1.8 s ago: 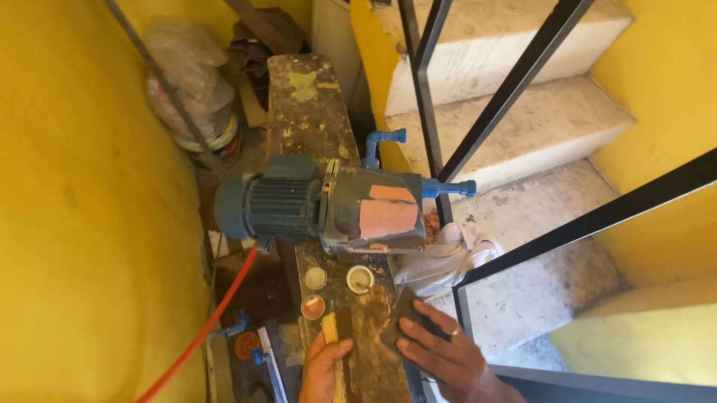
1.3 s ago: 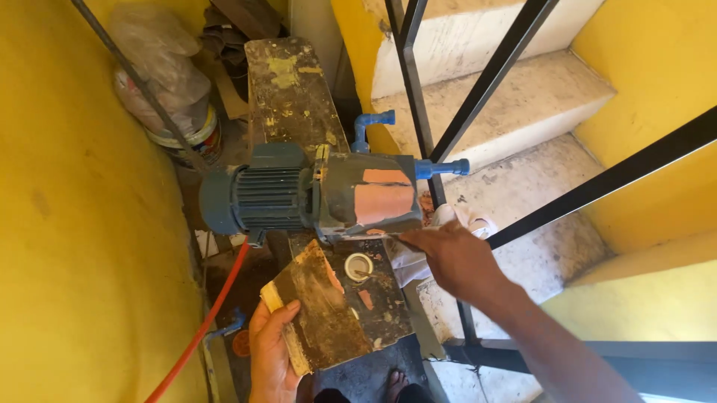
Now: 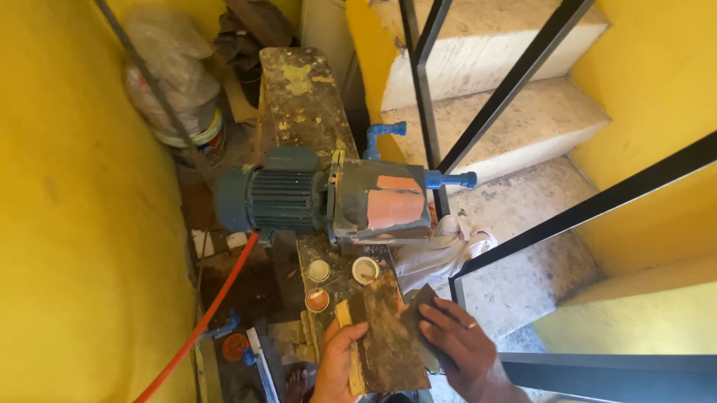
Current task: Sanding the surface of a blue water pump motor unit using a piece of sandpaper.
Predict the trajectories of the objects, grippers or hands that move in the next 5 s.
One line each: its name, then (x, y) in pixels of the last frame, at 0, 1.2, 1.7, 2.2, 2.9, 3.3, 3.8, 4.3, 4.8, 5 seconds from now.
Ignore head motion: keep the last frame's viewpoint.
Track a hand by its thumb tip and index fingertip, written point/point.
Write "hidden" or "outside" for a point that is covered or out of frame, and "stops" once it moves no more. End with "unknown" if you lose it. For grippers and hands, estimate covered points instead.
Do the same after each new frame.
stained wide scraper with wooden grip: (381, 338) (328, 312) (327, 307) (336, 317) (341, 335) (344, 332) (325, 308) (316, 280) (314, 291) (313, 291)
dark rectangular sanding sheet: (431, 325) (405, 214) (406, 217) (416, 218) (445, 221) (450, 205) (438, 220) (433, 231) (435, 252) (437, 262)
left hand: (359, 327)/(368, 304) (306, 310)/(312, 279) (311, 315)/(310, 288) (316, 326)/(314, 301) (320, 336)/(316, 311) (322, 334)/(319, 309) (307, 309)/(308, 283) (298, 275)/(303, 255) (294, 287)/(299, 266) (293, 290)/(298, 268)
right hand: (434, 340)/(427, 323) (400, 227)/(392, 207) (402, 254)/(384, 229) (417, 251)/(397, 236) (451, 249)/(430, 240) (449, 221)/(430, 207) (438, 237)/(424, 213) (424, 251)/(416, 221) (433, 274)/(420, 244) (434, 280)/(427, 257)

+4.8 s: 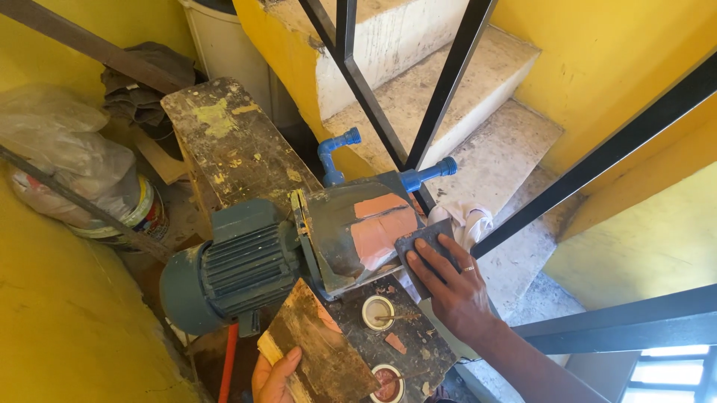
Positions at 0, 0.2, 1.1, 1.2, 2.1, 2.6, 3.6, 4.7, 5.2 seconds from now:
stained wide scraper with wooden grip: (317, 344) (315, 344) (316, 350) (316, 351) (322, 348) (324, 353) (312, 351) (342, 356) (342, 361)
dark rectangular sanding sheet: (430, 256) (436, 265) (435, 234) (437, 239) (420, 230) (428, 246) (453, 318) (418, 227) (422, 241)
left hand: (293, 352)/(290, 322) (294, 354)/(289, 325) (297, 358)/(291, 332) (296, 359)/(290, 333) (301, 358)/(296, 332) (303, 364)/(300, 334) (313, 373)/(308, 328) (320, 362)/(316, 331) (320, 369)/(314, 342)
right hand: (436, 279)/(411, 255) (439, 284)/(424, 266) (428, 261)/(413, 240) (429, 267)/(416, 245) (415, 259)/(397, 235) (427, 271)/(406, 252) (471, 318)/(460, 300) (414, 250)/(392, 222) (416, 265)/(399, 244)

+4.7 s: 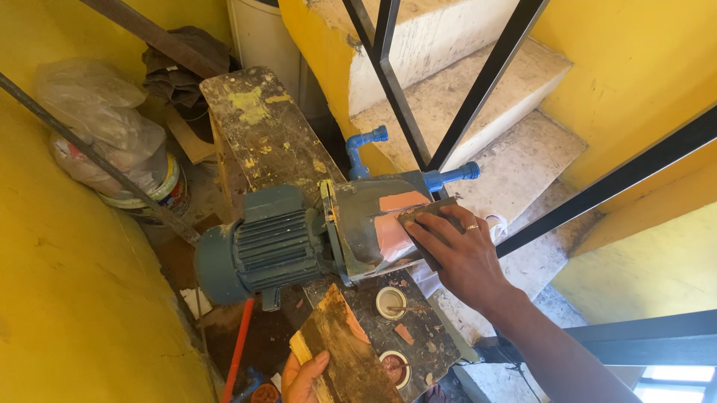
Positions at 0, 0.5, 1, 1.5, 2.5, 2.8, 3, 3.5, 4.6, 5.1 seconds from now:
stained wide scraper with wooden grip: (344, 350) (343, 356) (345, 359) (383, 362) (391, 391) (423, 400) (430, 398) (432, 392) (428, 387) (432, 384)
dark rectangular sanding sheet: (434, 232) (436, 246) (437, 261) (423, 333) (423, 221) (414, 208) (403, 217) (414, 210) (405, 202) (435, 202)
left hand: (323, 354)/(320, 324) (322, 360)/(318, 334) (324, 364)/(318, 336) (361, 366)/(364, 337) (370, 400)/(355, 362) outside/(381, 376) outside/(388, 375) outside/(390, 370) (409, 396)/(392, 364) (410, 393)/(395, 361)
right hand: (428, 254)/(409, 224) (428, 269)/(414, 246) (439, 286)/(414, 262) (441, 355)/(427, 332) (436, 232)/(408, 213) (442, 218)/(406, 236) (432, 231)/(395, 244) (440, 226)/(405, 233) (434, 221)/(399, 231) (456, 219)/(424, 222)

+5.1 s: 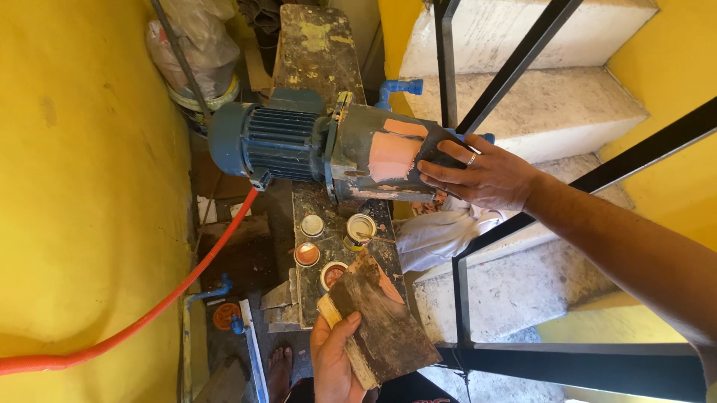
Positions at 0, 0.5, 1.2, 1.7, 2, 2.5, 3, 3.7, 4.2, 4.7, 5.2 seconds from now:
dark rectangular sanding sheet: (444, 163) (476, 169) (418, 154) (458, 165) (470, 160) (419, 144) (466, 164) (406, 141) (433, 159) (456, 166) (408, 160)
right hand: (458, 188)/(427, 178) (482, 193)/(455, 185) (437, 191)/(403, 180) (474, 200)/(441, 185) (480, 194)/(448, 182) (438, 172)/(401, 165) (473, 192)/(440, 180) (423, 173)/(388, 162) (452, 184)/(416, 177) (467, 186)/(434, 187) (419, 201)/(393, 184)

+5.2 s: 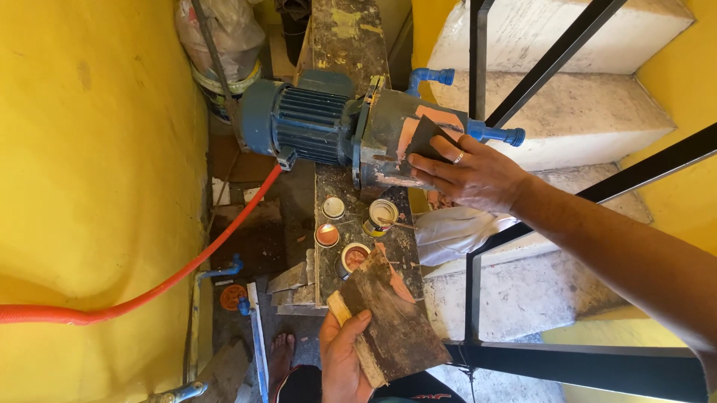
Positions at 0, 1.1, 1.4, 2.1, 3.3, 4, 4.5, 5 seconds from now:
stained wide scraper with wooden grip: (387, 318) (423, 292) (418, 285) (401, 257) (374, 264) (350, 203) (352, 193) (319, 162)
dark rectangular sanding sheet: (434, 151) (477, 258) (494, 259) (437, 293) (454, 241) (427, 190) (411, 208) (469, 245)
left hand: (365, 313)/(364, 284) (403, 280)/(408, 255) (403, 270)/(414, 249) (396, 258)/(413, 241) (355, 254)/(368, 241) (344, 193)/(354, 178) (350, 188)/(362, 174) (306, 145)/(313, 138)
right hand: (441, 194)/(417, 175) (488, 281)/(488, 249) (476, 291)/(484, 257) (453, 300)/(447, 294) (431, 261)/(438, 246) (407, 214)/(407, 184) (396, 241)/(395, 202) (465, 251)/(467, 229)

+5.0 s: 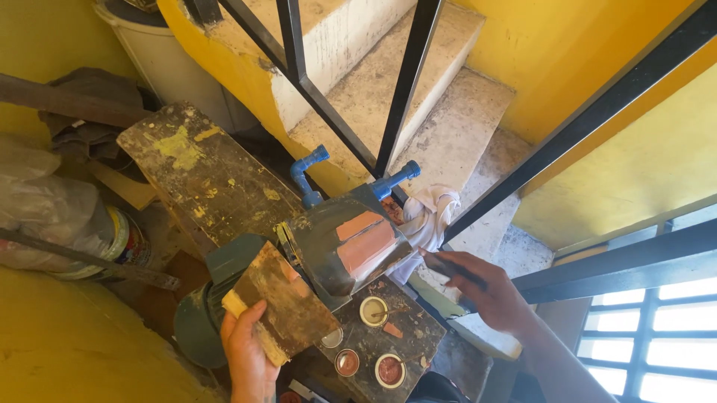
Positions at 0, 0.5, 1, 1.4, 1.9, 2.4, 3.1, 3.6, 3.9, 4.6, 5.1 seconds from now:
stained wide scraper with wooden grip: (280, 302) (271, 303) (259, 279) (307, 291) (295, 321) (304, 304) (366, 362) (393, 368) (441, 352) (410, 344) (432, 338)
dark rectangular sanding sheet: (453, 270) (435, 264) (434, 289) (414, 289) (393, 286) (455, 296) (418, 239) (446, 198) (465, 301) (483, 303) (474, 287)
left hand: (257, 303)/(253, 284) (248, 303)/(257, 271) (228, 280)/(241, 247) (272, 287)/(283, 267) (262, 300)/(267, 288) (270, 289)/(282, 268) (332, 378)/(324, 350) (369, 385)/(356, 359) (418, 357)/(416, 327) (403, 352)/(375, 332) (430, 354)/(409, 332)
right hand: (454, 279)/(440, 254) (448, 273)/(417, 259) (451, 283)/(430, 276) (424, 289)/(418, 287) (389, 282)/(390, 281) (463, 307)/(457, 287) (433, 233)/(426, 230) (455, 201)/(448, 193) (475, 319)/(482, 308) (492, 329)/(476, 318) (476, 317)/(466, 299)

